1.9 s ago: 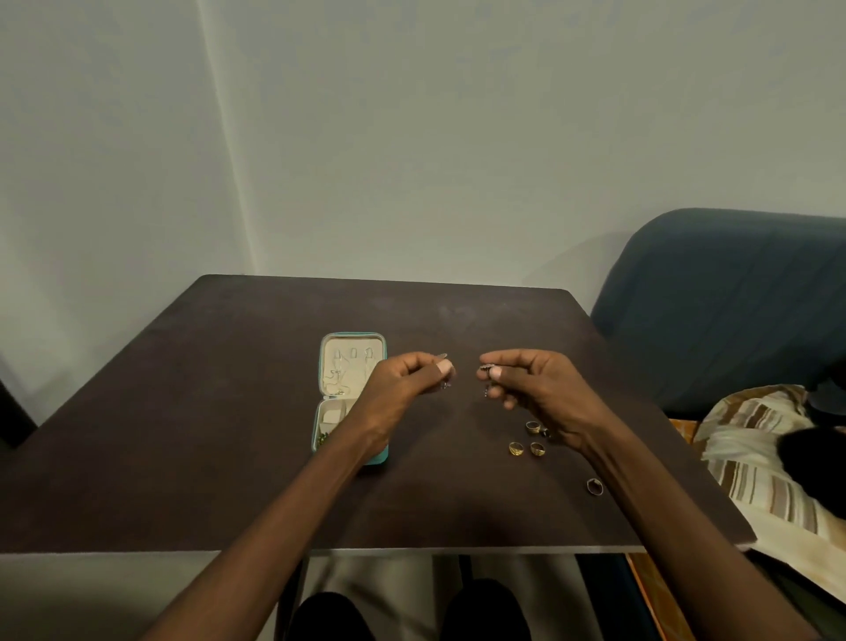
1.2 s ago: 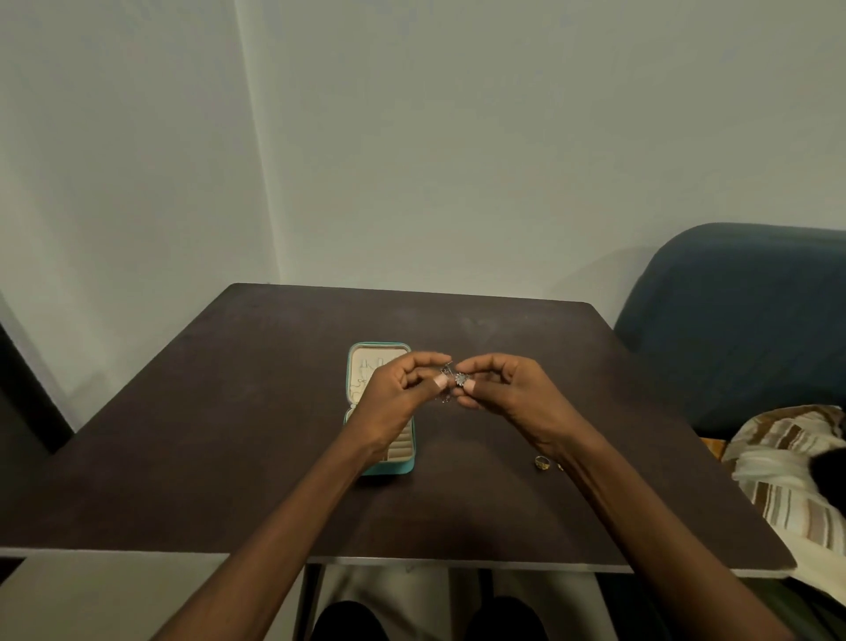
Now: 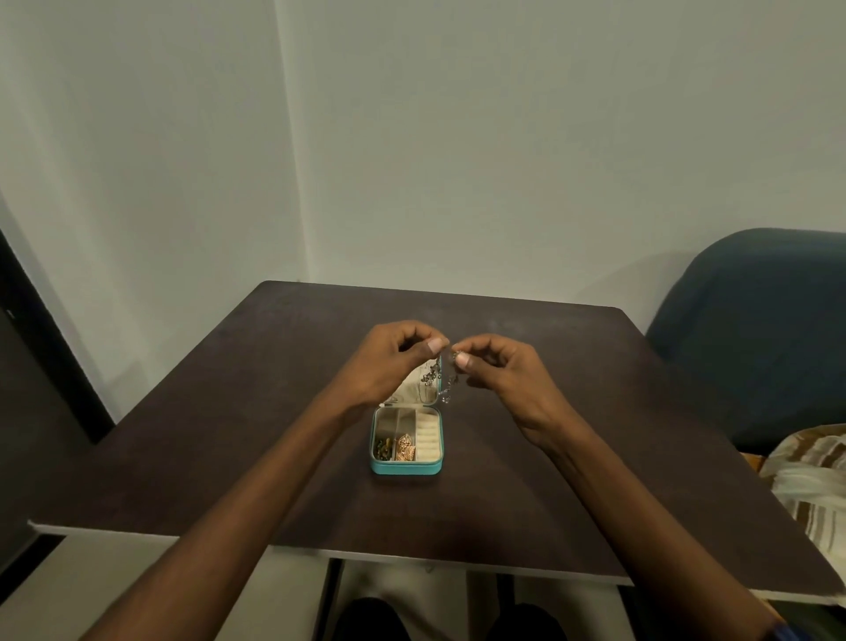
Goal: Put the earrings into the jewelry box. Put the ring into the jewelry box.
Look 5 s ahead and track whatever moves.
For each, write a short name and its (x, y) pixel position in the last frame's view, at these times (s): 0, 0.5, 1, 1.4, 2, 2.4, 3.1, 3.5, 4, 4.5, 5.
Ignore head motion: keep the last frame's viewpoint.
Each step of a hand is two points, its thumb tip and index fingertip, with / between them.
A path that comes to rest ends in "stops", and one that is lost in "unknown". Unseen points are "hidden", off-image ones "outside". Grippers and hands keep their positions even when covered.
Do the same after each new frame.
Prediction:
dark silver dangling earring: (438, 375) (446, 378) (402, 371) (390, 403) (386, 417) (384, 419) stops
dark silver dangling earring: (448, 377) (453, 376) (422, 376) (401, 390) (393, 397) (383, 401) (385, 420) (389, 421) stops
sparkly crystal earring: hidden hidden (614, 461) (614, 461) (614, 461) (614, 461) (614, 461) (614, 461) (614, 461) (615, 463) (635, 449)
left hand: (440, 342)/(450, 345) (441, 353)/(445, 336) (405, 345)/(405, 344) (389, 384)/(386, 387) (384, 409)/(384, 415) (379, 408)/(380, 422) (368, 390)/(372, 398) (418, 379)/(423, 384) (560, 443)/(566, 436) (603, 450)/(596, 450) (606, 444)/(618, 439)
right hand: (456, 359)/(452, 353) (448, 346)/(441, 341) (422, 345)/(421, 346) (404, 363)/(401, 365) (395, 370)/(393, 371) (384, 379)/(382, 379) (386, 405)/(383, 408) (471, 414)/(468, 412) (634, 459)/(630, 463) (617, 459)/(627, 468) (636, 455)/(633, 456)

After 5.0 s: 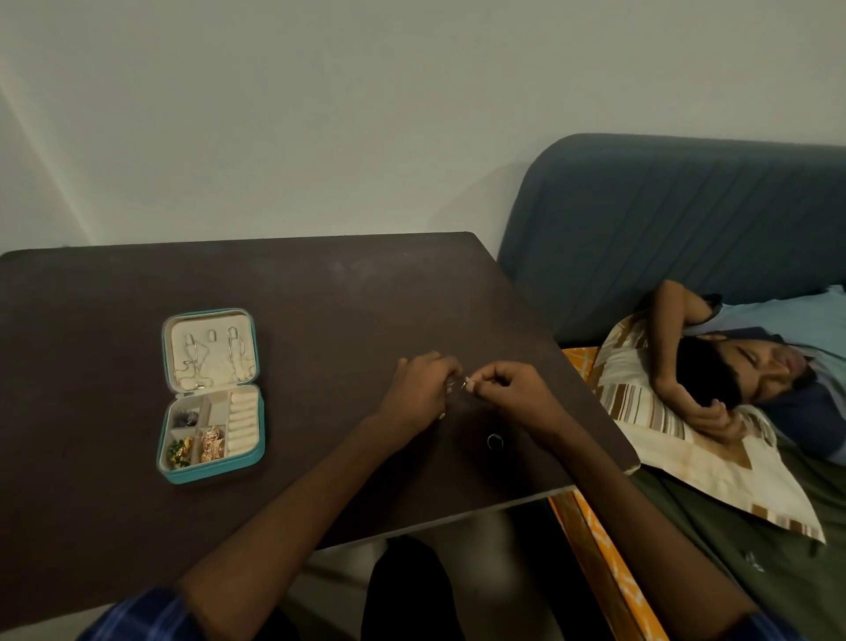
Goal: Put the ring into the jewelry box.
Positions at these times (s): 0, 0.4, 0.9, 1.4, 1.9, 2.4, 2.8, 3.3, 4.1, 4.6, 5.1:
sparkly crystal earring: (452, 385) (323, 365) (218, 394) (218, 418) (207, 422) stops
sparkly crystal earring: (468, 383) (353, 365) (233, 391) (231, 396) (205, 409) (206, 417) stops
gold ring: (415, 416) (415, 416) (415, 416) (415, 416) (415, 416) (415, 416) (415, 417) (415, 419) (293, 394) (242, 438) hidden
gold ring: (436, 413) (436, 413) (436, 413) (436, 413) (436, 413) (436, 413) (436, 413) (436, 413) (375, 395) (285, 399) (269, 410)
left hand: (446, 382)/(458, 374) (324, 362)/(335, 340) (216, 393)/(241, 371) (217, 405)/(241, 387) (192, 386)/(206, 368) (186, 396)/(198, 379) (296, 374)/(302, 364) (418, 422)/(417, 411) (278, 402)/(295, 382) (230, 448)/(251, 415) (238, 448)/(250, 422)
right hand: (471, 388)/(469, 389) (354, 370)/(361, 371) (244, 400)/(241, 396) (242, 399)/(238, 397) (220, 404)/(211, 406) (221, 395)/(215, 393) (350, 386)/(344, 386) (468, 414)/(463, 407) (375, 395)/(371, 386) (291, 396)/(276, 384) (274, 406)/(257, 399)

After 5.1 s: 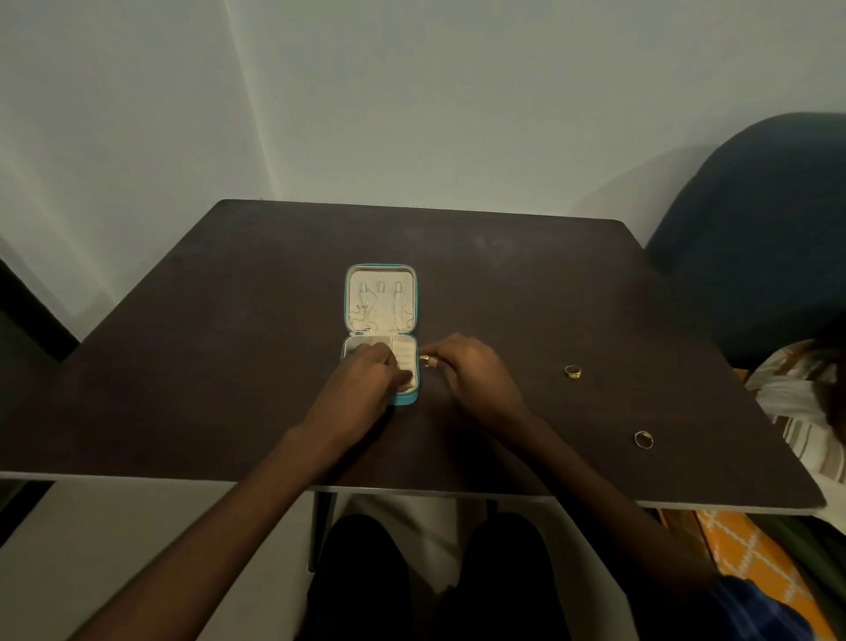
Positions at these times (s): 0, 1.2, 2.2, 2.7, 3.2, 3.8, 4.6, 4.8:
gold ring: (428, 359) (395, 367) stops
thin gold ring: (642, 440) hidden (677, 471) (665, 444) (451, 347) (392, 346) (394, 351) (395, 352)
left hand: (400, 387)/(410, 367) (533, 373)/(536, 358) (587, 390)/(584, 373) (657, 445)/(662, 438) (441, 343)/(450, 338) (387, 342)/(387, 345) (435, 329)/(436, 330) (484, 353)/(484, 354)
right hand: (434, 357)/(418, 348) (623, 421)/(616, 413) (681, 464)/(681, 457) (658, 454)/(660, 441) (454, 353)/(449, 341) (397, 344)/(389, 342) (558, 363)/(550, 352) (580, 382)/(567, 375)

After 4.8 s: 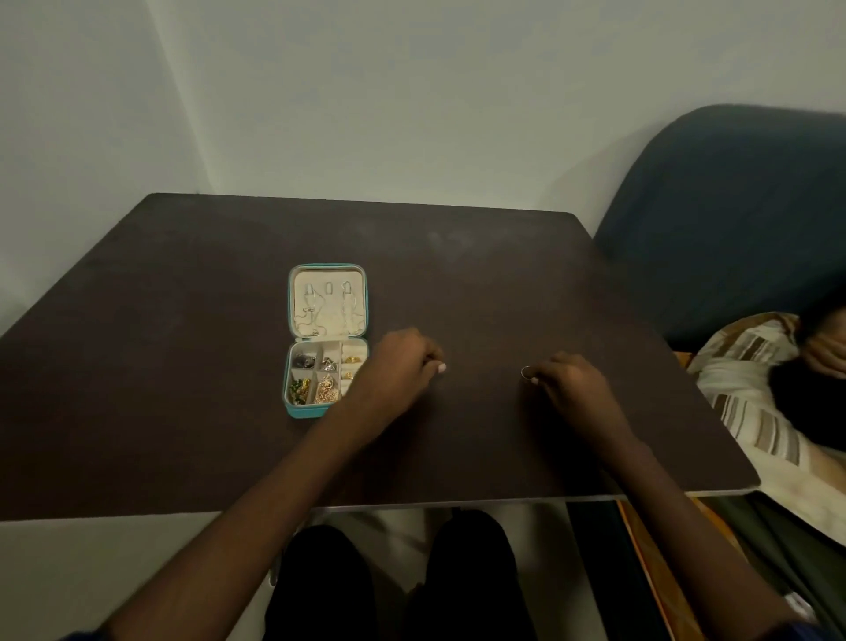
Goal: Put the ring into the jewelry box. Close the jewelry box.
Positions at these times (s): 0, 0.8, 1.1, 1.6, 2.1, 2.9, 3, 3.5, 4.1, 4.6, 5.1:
turquoise jewelry box: (328, 344) (328, 344) (328, 344) (328, 344) (326, 346) (319, 371) stops
gold ring: (527, 374) (367, 332) (351, 343) (351, 354) (350, 351) hidden hidden hidden hidden hidden hidden
left hand: (445, 358)/(446, 359) (362, 328)/(367, 323) (338, 339)/(347, 337) (338, 342)/(346, 346) (270, 298)/(293, 323) (300, 392)/(296, 345) (297, 393)/(302, 351) (282, 349)/(305, 344) (281, 423)/(290, 431) (293, 352)/(278, 315) (331, 366)/(310, 323)
right hand: (542, 381)/(529, 374) (370, 330)/(366, 332) (350, 337)/(358, 339) (352, 343)/(353, 340) (361, 310)/(344, 304) (356, 402)/(360, 339) (354, 401)/(360, 338) (321, 395)/(334, 324) (316, 399)/(332, 329) (324, 422)/(363, 421) (378, 362)/(383, 365)

